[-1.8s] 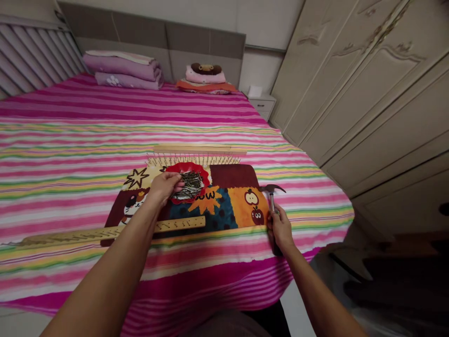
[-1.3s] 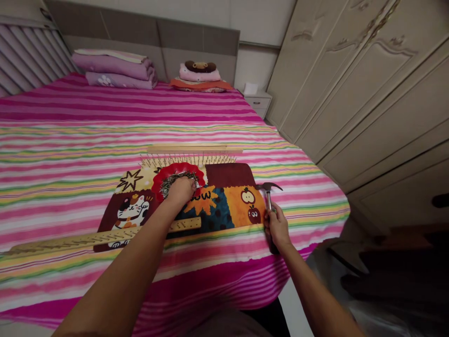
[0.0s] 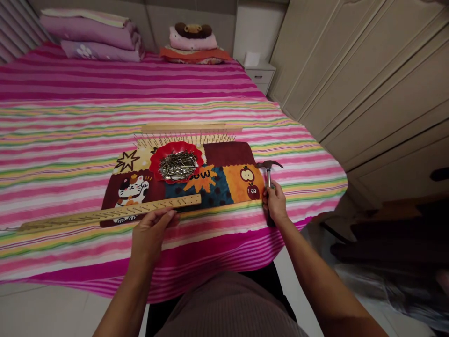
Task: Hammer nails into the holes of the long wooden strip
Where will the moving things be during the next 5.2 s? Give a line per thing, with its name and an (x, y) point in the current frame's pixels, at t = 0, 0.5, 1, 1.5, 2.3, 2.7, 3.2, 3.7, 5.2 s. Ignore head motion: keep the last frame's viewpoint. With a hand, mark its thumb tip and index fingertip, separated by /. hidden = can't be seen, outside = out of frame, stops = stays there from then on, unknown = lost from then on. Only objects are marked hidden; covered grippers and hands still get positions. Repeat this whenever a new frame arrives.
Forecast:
claw hammer with black grip: (269, 187) (270, 187) (270, 187) (270, 187) (238, 199) (214, 209) (210, 210) (260, 184) (265, 189)
small metal nail: (175, 210) (185, 202) (187, 201) (186, 201) (191, 201) (192, 200) (192, 200) hidden hidden
left hand: (174, 211)/(171, 209) (185, 204)/(184, 204) (187, 203)/(186, 204) (186, 205)/(186, 205) (191, 201)/(192, 205) (192, 201)/(194, 207) (192, 202)/(194, 208) (192, 204)/(193, 203) (181, 161)/(181, 158)

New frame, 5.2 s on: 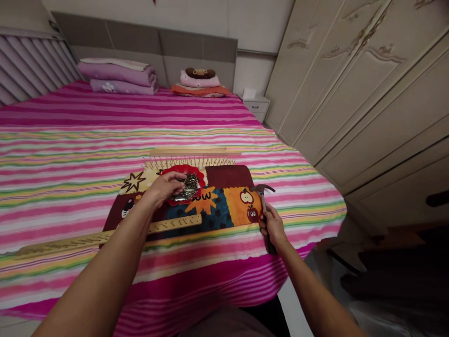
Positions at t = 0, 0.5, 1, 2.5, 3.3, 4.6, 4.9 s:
claw hammer with black grip: (265, 212) (265, 212) (266, 212) (264, 212) (220, 227) (259, 203) (264, 208)
small metal nail: (186, 179) (178, 200) (181, 208) (200, 218) (200, 218) hidden hidden
left hand: (185, 184)/(185, 180) (179, 204)/(177, 199) (181, 207)/(175, 207) (199, 219)/(199, 223) (199, 221)/(197, 225) (198, 222)/(198, 224) (194, 227)/(199, 216)
right hand: (263, 209)/(262, 205) (263, 210)/(263, 206) (264, 212)/(264, 207) (263, 214)/(262, 207) (230, 242)/(220, 224) (260, 207)/(256, 197) (260, 213)/(259, 201)

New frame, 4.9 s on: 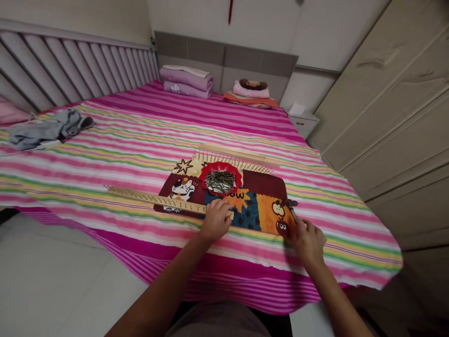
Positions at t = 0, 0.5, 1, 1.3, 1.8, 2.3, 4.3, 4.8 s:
claw hammer with black grip: (297, 223) (302, 234) (302, 234) (302, 234) (302, 234) (302, 234) (302, 227) (350, 242)
long wooden strip with holes: (170, 203) (170, 206) (157, 246) (115, 249) (212, 283) (232, 283) hidden (233, 214)
left hand: (226, 216)/(233, 208) (209, 236)/(215, 227) (151, 234)/(161, 230) (107, 246)/(122, 235) (188, 284)/(201, 289) unknown
right hand: (291, 227)/(291, 216) (226, 221)/(222, 210) (198, 297)/(194, 276) (190, 307)/(191, 276) (252, 256)/(245, 246) (263, 253)/(259, 257) (307, 239)/(305, 231) (337, 243)/(338, 248)

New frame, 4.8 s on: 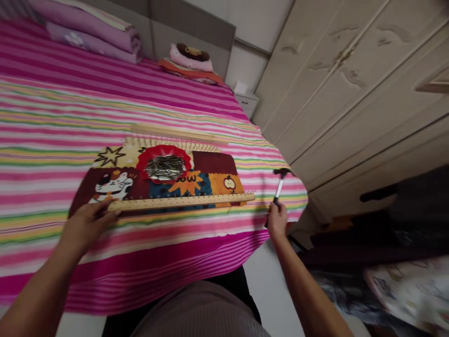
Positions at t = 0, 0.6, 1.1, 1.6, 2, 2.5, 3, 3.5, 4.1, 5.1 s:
claw hammer with black grip: (277, 197) (231, 220) (229, 224) (229, 223) (230, 223) (230, 223) (230, 223) (230, 225) (229, 231) (223, 235)
small metal nail: hidden hidden hidden hidden hidden hidden (156, 160) (138, 180) (88, 216) (104, 204)
left hand: (116, 210)/(112, 202) (103, 201)/(102, 194) (160, 178)/(162, 178) (160, 178)/(161, 175) (158, 181)/(158, 182) (161, 173)/(155, 172) (161, 162)/(156, 165) (142, 177)/(138, 168) (89, 218)/(84, 215) (103, 206)/(100, 208)
right hand: (270, 200)/(271, 204) (219, 226)/(223, 229) (217, 230)/(220, 234) (219, 229)/(222, 234) (219, 228)/(223, 234) (219, 228)/(223, 235) (218, 229)/(223, 234) (219, 230)/(222, 234) (217, 239)/(221, 241) (211, 243)/(216, 246)

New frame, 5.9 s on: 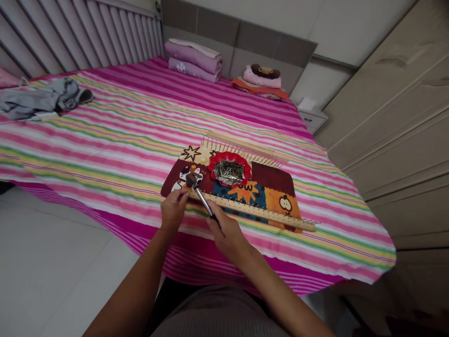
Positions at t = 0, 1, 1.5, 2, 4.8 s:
claw hammer with black grip: (206, 206) (217, 203) (271, 238) (280, 243) hidden
left hand: (187, 193)/(187, 192) (187, 193)/(188, 193) (207, 178)/(207, 176) (222, 176)/(221, 179) (193, 192)/(191, 192)
right hand: (209, 220)/(202, 198) (219, 221)/(213, 197) (271, 256)/(271, 233) (278, 259)/(280, 239) unknown

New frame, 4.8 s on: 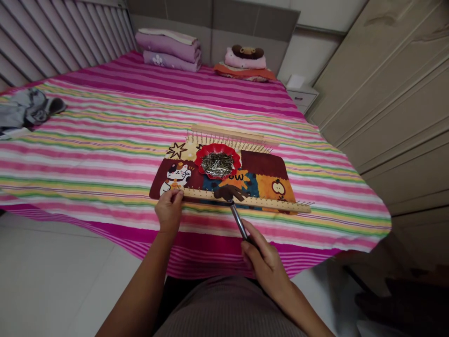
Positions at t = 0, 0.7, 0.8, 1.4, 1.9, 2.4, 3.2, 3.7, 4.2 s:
claw hammer with black grip: hidden (198, 208) (199, 204) (234, 224) (255, 238) (259, 237) (248, 239) stops
small metal nail: hidden hidden hidden hidden hidden (210, 157) (182, 193) (183, 190) (185, 190)
left hand: (180, 191)/(179, 191) (181, 194)/(182, 195) (181, 194)/(182, 194) (181, 193)/(180, 193) (213, 171)/(213, 172) (207, 164)/(208, 161) (183, 193)/(179, 191) (183, 191)/(181, 192) (185, 191)/(183, 192)

